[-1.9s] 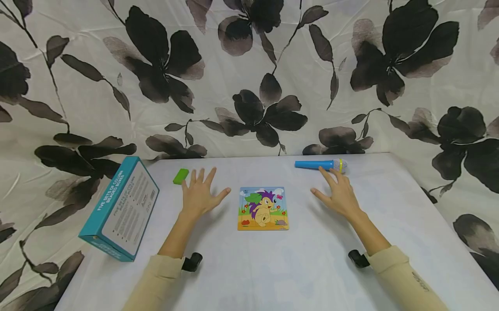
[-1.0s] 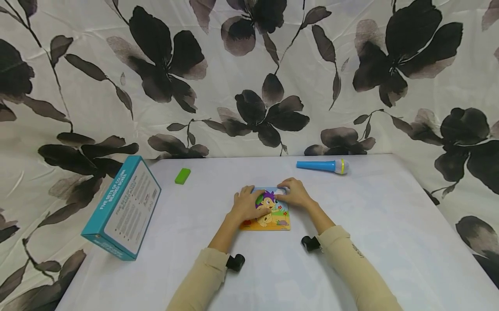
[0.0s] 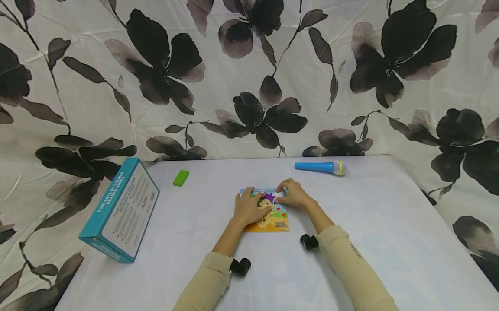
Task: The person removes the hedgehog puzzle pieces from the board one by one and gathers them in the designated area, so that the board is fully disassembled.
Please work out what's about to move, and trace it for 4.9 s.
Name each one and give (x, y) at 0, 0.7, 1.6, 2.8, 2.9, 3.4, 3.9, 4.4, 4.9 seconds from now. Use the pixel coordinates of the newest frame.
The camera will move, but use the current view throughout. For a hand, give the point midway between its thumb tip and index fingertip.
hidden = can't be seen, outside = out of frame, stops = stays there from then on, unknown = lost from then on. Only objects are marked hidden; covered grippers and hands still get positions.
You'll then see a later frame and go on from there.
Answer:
blue jigsaw piece with pink butterfly: (276, 196) (276, 196) (276, 195) (309, 195) (317, 196) (338, 198) stops
right hand: (269, 196) (269, 196) (269, 194) (304, 188) (311, 189) (332, 190) (335, 191) (335, 192) (331, 188)

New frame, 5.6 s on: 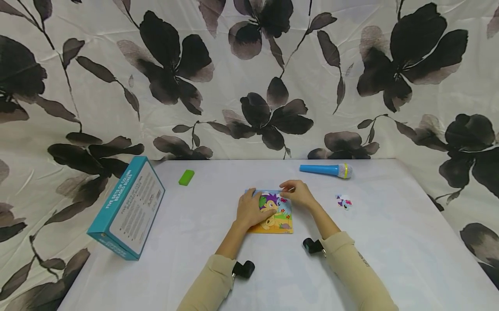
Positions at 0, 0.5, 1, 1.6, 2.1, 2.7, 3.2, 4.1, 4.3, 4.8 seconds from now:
jigsaw piece with purple hedgehog spikes: (267, 199) (265, 198) (265, 198) (265, 198) (265, 198) (265, 194) (265, 196) (270, 192) (279, 191) (314, 196)
right hand: (274, 190) (258, 194) (257, 196) (257, 196) (257, 195) (256, 194) (256, 196) (262, 189) (271, 188) (305, 188)

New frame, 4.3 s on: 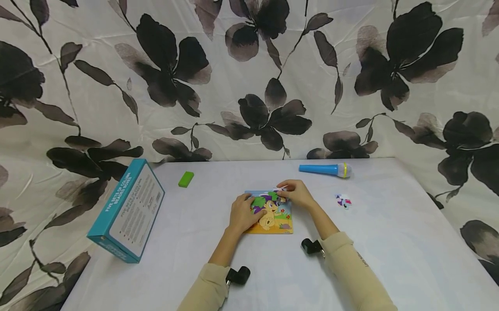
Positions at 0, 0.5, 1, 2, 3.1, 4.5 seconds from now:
jigsaw piece with purple hedgehog spikes: (278, 192) (313, 196) (324, 196) (326, 200) stops
right hand: (270, 189) (305, 188) (315, 189) (315, 193) (269, 191) (246, 198)

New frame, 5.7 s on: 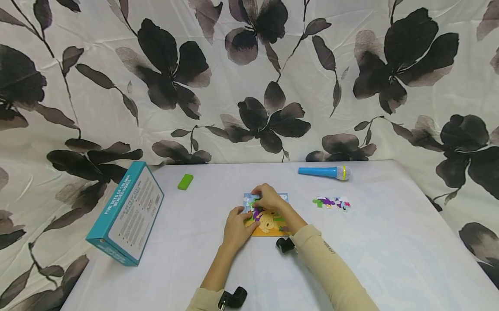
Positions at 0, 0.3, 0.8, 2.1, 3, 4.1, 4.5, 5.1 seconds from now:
blue jigsaw piece with green tree: (251, 201) (252, 200) (260, 195) (302, 198) (304, 200) stops
right hand: (245, 199) (245, 195) (253, 189) (295, 192) (298, 195) (298, 195) (292, 192) (271, 206)

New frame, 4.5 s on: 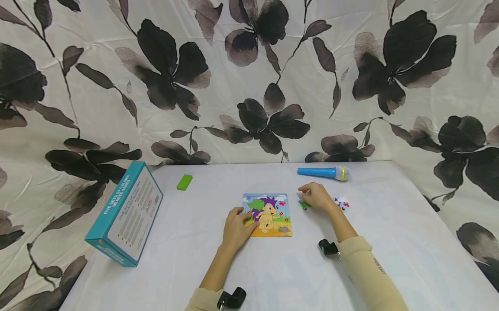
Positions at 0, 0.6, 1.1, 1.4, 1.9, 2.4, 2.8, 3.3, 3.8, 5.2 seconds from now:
left hand: (248, 217) (248, 217) (250, 217) (261, 219) (267, 221) (267, 219) stops
right hand: (291, 193) (270, 207) (270, 211) (270, 211) (270, 211) (271, 213) (271, 212) (270, 212) (271, 210) (273, 209)

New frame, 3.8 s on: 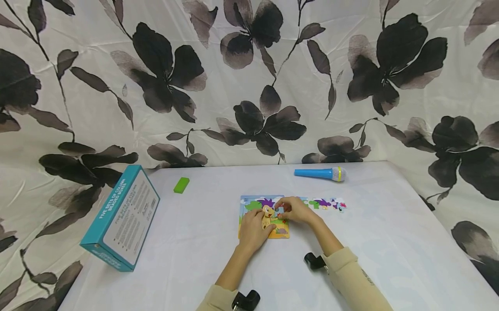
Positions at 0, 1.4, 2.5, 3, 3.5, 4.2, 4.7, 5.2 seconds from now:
jigsaw piece with hedgehog face and flowers: (274, 213) (275, 212) (298, 216) (333, 219) (347, 221) stops
right hand: (269, 212) (271, 211) (293, 206) (327, 209) (342, 212) stops

